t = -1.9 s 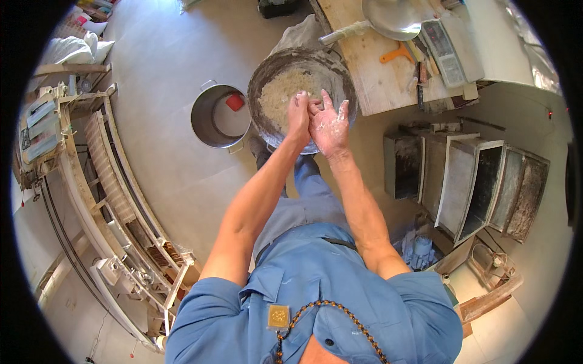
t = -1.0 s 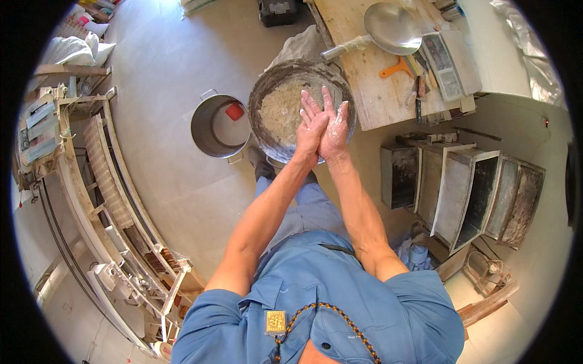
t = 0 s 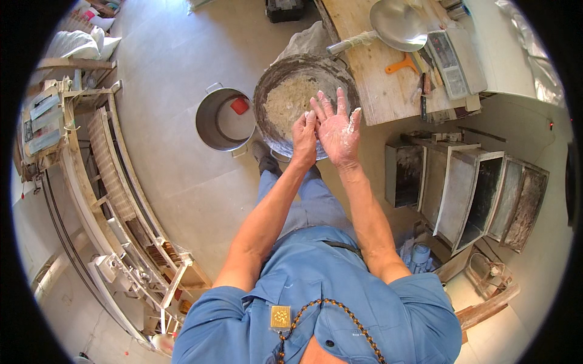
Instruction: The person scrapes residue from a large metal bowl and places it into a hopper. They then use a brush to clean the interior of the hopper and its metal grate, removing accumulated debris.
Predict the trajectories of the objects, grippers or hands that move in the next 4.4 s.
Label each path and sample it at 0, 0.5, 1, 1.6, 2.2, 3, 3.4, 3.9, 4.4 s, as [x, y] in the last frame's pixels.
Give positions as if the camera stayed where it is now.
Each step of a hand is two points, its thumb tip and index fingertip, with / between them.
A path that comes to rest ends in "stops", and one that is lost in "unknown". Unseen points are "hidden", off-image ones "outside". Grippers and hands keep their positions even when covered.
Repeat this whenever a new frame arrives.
left hand: [310, 112]/[318, 120] [303, 105]/[317, 108] [329, 104]/[332, 97] [319, 112]/[324, 118] [316, 110]/[323, 113] [307, 105]/[306, 118] [313, 107]/[317, 109] [341, 119]/[334, 111] [331, 111]/[337, 118]
right hand: [363, 111]/[338, 89] [378, 111]/[346, 86] [344, 104]/[321, 93] [316, 107]/[346, 83] [316, 113]/[334, 91] [313, 123]/[311, 119] [312, 118]/[312, 118] [335, 96]/[324, 108] [341, 101]/[325, 100]

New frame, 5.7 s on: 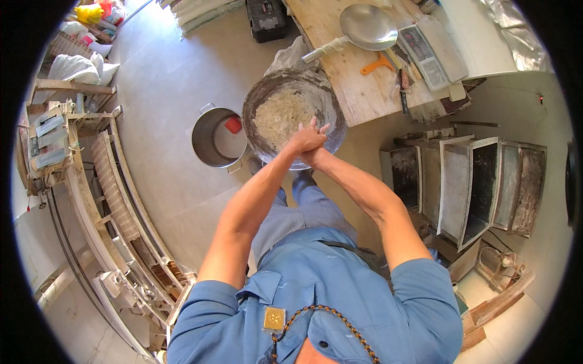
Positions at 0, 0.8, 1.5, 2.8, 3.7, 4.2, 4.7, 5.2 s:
left hand: [325, 142]/[324, 134] [299, 128]/[298, 123] [284, 112]/[288, 117] [293, 127]/[300, 128] [332, 148]/[320, 122] [304, 109]/[295, 107] [272, 122]/[278, 122] [305, 111]/[315, 115]
right hand: [295, 151]/[293, 140] [288, 151]/[290, 148] [296, 147]/[305, 148] [299, 128]/[299, 107] [332, 109]/[295, 113] [312, 119]/[298, 114] [312, 116]/[311, 120] [308, 111]/[302, 121]

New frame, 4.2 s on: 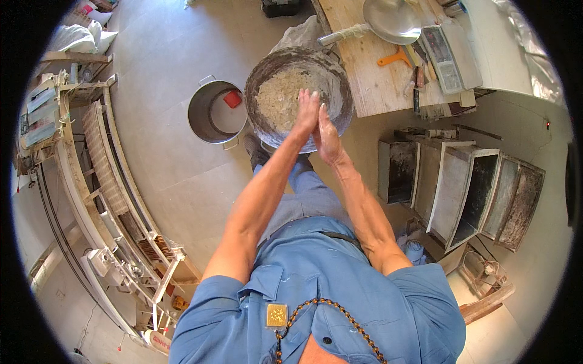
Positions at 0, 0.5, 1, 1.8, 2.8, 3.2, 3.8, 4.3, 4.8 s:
large metal bowl with two handles: [299, 101] [299, 101] [299, 101] [299, 101] [299, 101] [299, 101] [299, 101] [299, 101] [316, 100]
heap of crumbly dough: [286, 98] [286, 98] [286, 98] [286, 98] [286, 98] [286, 98] [286, 98] [286, 98] [307, 98]
left hand: [316, 94]/[305, 89] [279, 103]/[284, 103] [318, 96]/[327, 102] [332, 105]/[333, 104] [358, 107]/[352, 102] [362, 98]/[348, 92] [326, 76]/[318, 78] [305, 107]/[301, 104] [287, 132]/[288, 136]
right hand: [325, 107]/[309, 98] [324, 103]/[322, 106] [320, 97]/[313, 106] [324, 100]/[347, 77] [377, 83]/[337, 72] [381, 78]/[340, 67] [338, 80]/[329, 72] [328, 66]/[331, 73] [340, 49]/[352, 46]

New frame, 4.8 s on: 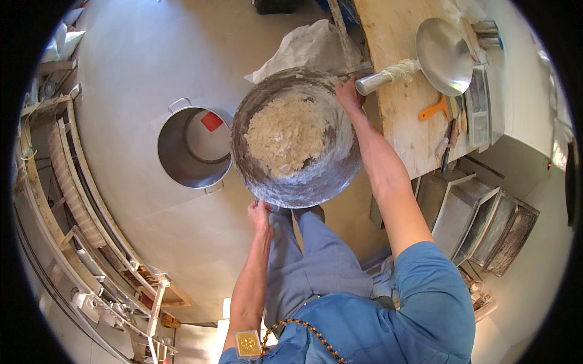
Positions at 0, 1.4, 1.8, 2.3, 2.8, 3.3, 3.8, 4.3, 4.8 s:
large metal bowl with two handles: [297, 137] [292, 252] [371, 205] [484, 278] [502, 298] [497, 281] [414, 248] [310, 250] [298, 238]
heap of crumbly dough: [286, 135] [285, 247] [363, 201] [484, 275] [476, 310] hidden hidden hidden hidden
small dark metal scraper: [459, 102] [459, 102] [459, 102] [459, 102] [459, 102] [459, 102] [459, 102] [459, 102] [412, 103]
left hand: [260, 199]/[261, 201] [222, 344]/[233, 344] [301, 252]/[310, 260] [498, 285]/[487, 293] [527, 271]/[520, 274] [476, 269]/[469, 272] [347, 332]/[351, 332] [249, 342]/[245, 348] [269, 352]/[257, 353]
right hand: [336, 83]/[352, 77] [396, 214]/[397, 226] [436, 210]/[435, 221] [474, 315]/[467, 320] [466, 343]/[460, 343] [501, 318]/[498, 314] [487, 230]/[481, 230] [441, 169]/[434, 161] [437, 141]/[441, 132]

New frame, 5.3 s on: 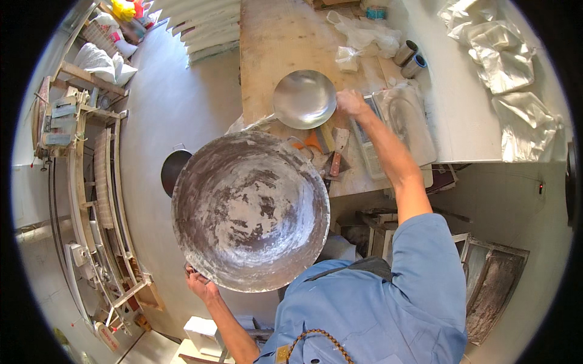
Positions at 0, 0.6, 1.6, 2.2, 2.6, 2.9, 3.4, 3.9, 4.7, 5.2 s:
large metal bowl with two handles: [251, 211] [255, 209] [257, 214] [266, 208] [266, 203] stops
small dark metal scraper: [338, 98] [357, 106] [228, 203] [223, 201] [318, 169] [244, 173] [263, 152] [314, 171] [229, 184] [263, 182]
left hand: [199, 275]/[190, 269] [200, 267]/[190, 259] [221, 266]/[201, 244] [236, 270]/[213, 249] [227, 269]/[208, 243] [226, 270]/[208, 243] [221, 266]/[205, 237] [221, 262]/[205, 234] [220, 262]/[205, 232] [217, 254]/[203, 227]
right hand: [339, 105]/[342, 104] [363, 105]/[363, 107] [230, 190]/[229, 178] [231, 193]/[226, 182] [326, 174]/[320, 162] [267, 175]/[247, 166] [280, 153]/[261, 146] [333, 173]/[318, 162] [255, 180]/[239, 176] [286, 181]/[269, 176]

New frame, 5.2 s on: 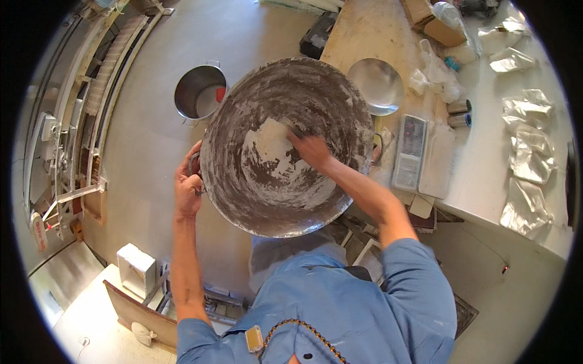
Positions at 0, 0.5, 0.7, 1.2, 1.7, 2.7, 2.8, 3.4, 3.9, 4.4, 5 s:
large metal bowl with two handles: [286, 147] [285, 147] [285, 146] [284, 147] [281, 149] [284, 153] [284, 153] [288, 149] [293, 145] [296, 144] [298, 144]
small dark metal scraper: [291, 130] [336, 177] [265, 108] [281, 112] [323, 199] [298, 163] [311, 173] [300, 148] [276, 133] [255, 125] [267, 137]
left hand: [201, 182]/[202, 143] [201, 180]/[199, 143] [199, 179]/[198, 140] [201, 180]/[200, 143] [203, 184]/[194, 150] [210, 194]/[202, 158] [210, 193]/[202, 157] [210, 190]/[201, 157] [210, 181]/[204, 147] [218, 181]/[212, 149] [220, 182]/[212, 151]
right hand: [303, 146]/[290, 130] [345, 186]/[338, 178] [278, 130]/[268, 112] [297, 131]/[286, 111] [335, 205]/[320, 200] [295, 163]/[294, 150] [314, 179]/[314, 169] [307, 161]/[304, 152] [289, 152]/[281, 139] [263, 149]/[259, 134] [279, 152]/[272, 139]

